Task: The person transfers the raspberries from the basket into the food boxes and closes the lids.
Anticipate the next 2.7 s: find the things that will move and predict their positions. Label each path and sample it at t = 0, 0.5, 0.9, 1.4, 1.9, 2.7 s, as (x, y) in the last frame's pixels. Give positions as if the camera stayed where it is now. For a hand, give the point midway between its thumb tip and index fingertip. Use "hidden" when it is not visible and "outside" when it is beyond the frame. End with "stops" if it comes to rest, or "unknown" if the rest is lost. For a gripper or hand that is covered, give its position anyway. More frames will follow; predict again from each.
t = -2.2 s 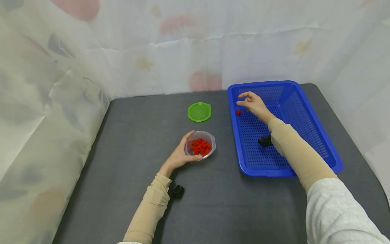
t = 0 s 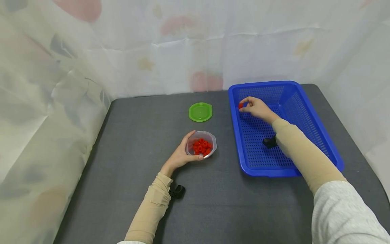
red raspberry: (241, 106) (233, 102) (214, 106) (196, 117) (191, 132) (195, 143)
right hand: (236, 106) (228, 102) (208, 107) (191, 119) (187, 134) (189, 143)

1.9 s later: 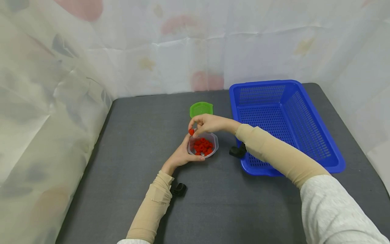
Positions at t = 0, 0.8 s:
red raspberry: (191, 131) (195, 142)
right hand: (187, 133) (190, 142)

